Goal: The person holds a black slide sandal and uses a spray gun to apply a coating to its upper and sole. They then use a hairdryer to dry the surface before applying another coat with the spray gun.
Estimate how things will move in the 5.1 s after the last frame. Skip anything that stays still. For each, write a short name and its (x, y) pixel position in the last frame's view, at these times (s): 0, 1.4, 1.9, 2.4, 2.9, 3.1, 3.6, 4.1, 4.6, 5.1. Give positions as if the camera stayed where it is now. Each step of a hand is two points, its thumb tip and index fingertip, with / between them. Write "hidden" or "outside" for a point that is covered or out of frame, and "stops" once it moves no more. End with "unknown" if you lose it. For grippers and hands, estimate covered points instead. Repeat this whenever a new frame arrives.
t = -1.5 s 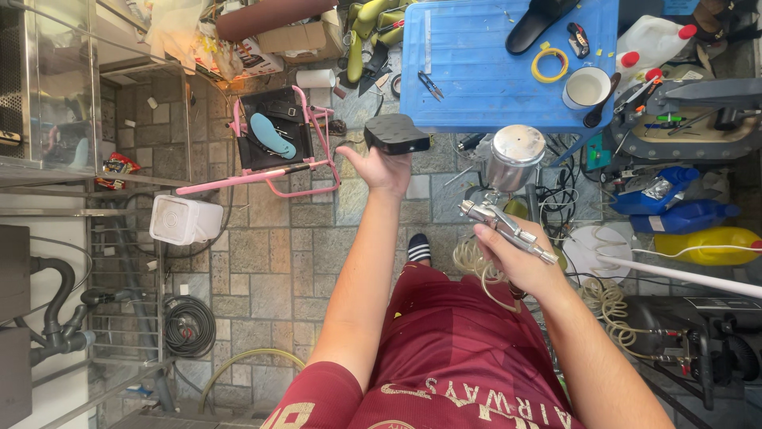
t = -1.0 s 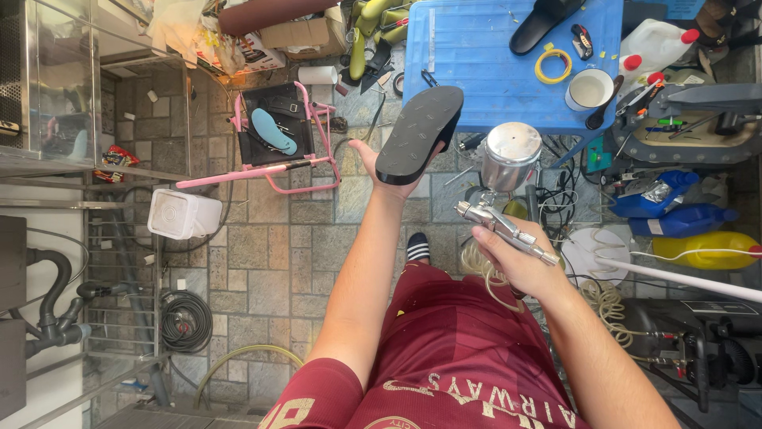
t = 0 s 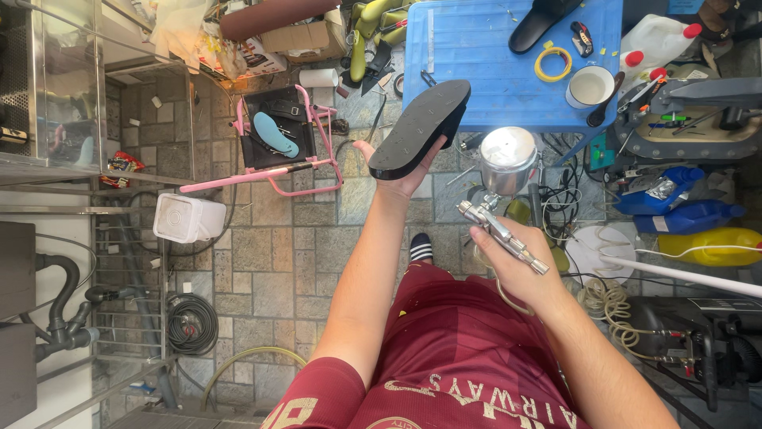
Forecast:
black slide sandal: (419, 129) (422, 135) (424, 142) (426, 145) (424, 146) (421, 149) (414, 157) (416, 155) (419, 158) (437, 152)
metal spray gun with cup: (498, 203) (510, 198) (536, 184) (552, 178) (523, 187) (538, 181) (564, 175) (523, 186) (550, 178) (615, 169)
left hand: (350, 144)/(416, 112) (354, 146)/(420, 119) (355, 143)/(421, 124) (356, 143)/(423, 126) (357, 144)/(422, 131) (357, 146)/(420, 136) (354, 153)/(410, 145) (355, 151)/(414, 145) (357, 150)/(415, 144) (415, 204)/(440, 145)
right hand: (477, 233)/(476, 232) (484, 227)/(491, 247) (505, 207)/(509, 225) (519, 197)/(523, 211) (495, 215)/(501, 235) (506, 206)/(509, 225) (530, 191)/(533, 198) (498, 212)/(499, 225) (517, 198)/(519, 218) (573, 184)/(569, 197)

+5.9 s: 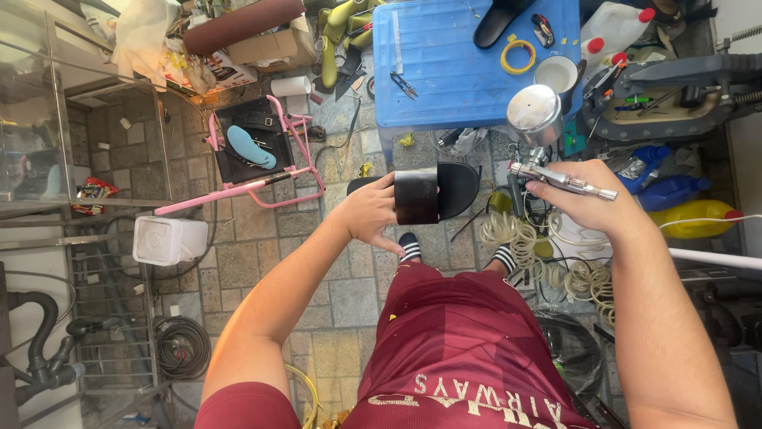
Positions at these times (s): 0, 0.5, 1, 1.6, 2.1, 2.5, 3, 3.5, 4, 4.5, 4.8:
black slide sandal: (417, 194) (415, 189) (415, 191) (413, 193) (409, 179) (416, 188) (424, 210) (423, 212) (425, 217) (444, 178) (496, 173)
metal spray gun with cup: (542, 157) (551, 172) (550, 175) (546, 168) (535, 189) (549, 171) (541, 168) (555, 181) (548, 171) (652, 214) outside
left hand: (406, 258)/(433, 213) (403, 251)/(421, 207) (406, 254)/(427, 207) (404, 254)/(428, 211) (404, 221)/(419, 181) (413, 248)/(428, 200) (406, 267)/(425, 230) (405, 267)/(422, 231) (406, 271)/(431, 237) (438, 226)/(447, 169) (476, 204)/(495, 156)
right hand: (531, 187)/(540, 189) (539, 209)/(542, 204) (540, 212)/(540, 207) (533, 201)/(536, 200) (522, 218)/(526, 225) (532, 204)/(535, 210) (538, 203)/(548, 204) (559, 218)/(566, 217) (542, 206)/(547, 205) (615, 248)/(609, 230) (724, 320)/(713, 317)

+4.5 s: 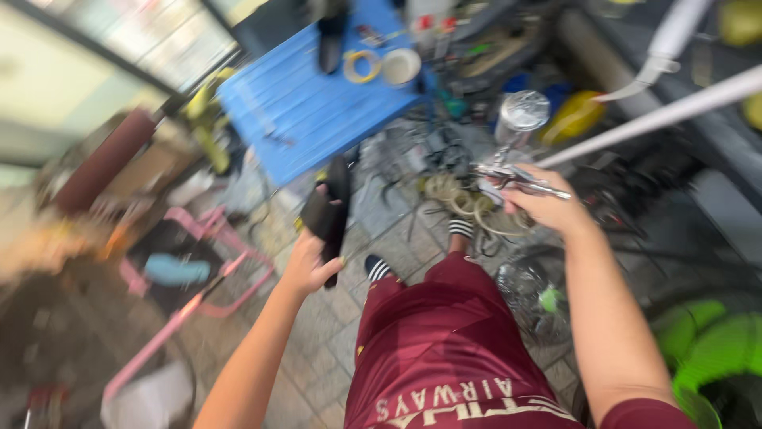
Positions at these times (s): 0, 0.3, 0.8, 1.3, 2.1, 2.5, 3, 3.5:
black slide sandal: (330, 217) (369, 190) (392, 142) (389, 134) (369, 171) (317, 202) (285, 231) (277, 248)
metal spray gun with cup: (516, 155) (677, 186) outside outside hidden hidden hidden hidden
white and pink hairdryer: (676, 26) (676, 26) (676, 26) (676, 26) outside (660, 47) (484, 151) (360, 166)
left hand: (344, 261)/(332, 205) (361, 227)/(364, 175) (377, 162)/(386, 141) (407, 119)/(416, 111) (360, 200)/(368, 160) (313, 249)/(332, 197) (278, 279)/(303, 232) (274, 291)/(295, 246)
right hand: (505, 197)/(494, 183) (625, 207)/(617, 208) outside outside (598, 77)/(638, 55) (651, 65)/(684, 41) (466, 179)/(483, 164) (384, 195)/(391, 175)

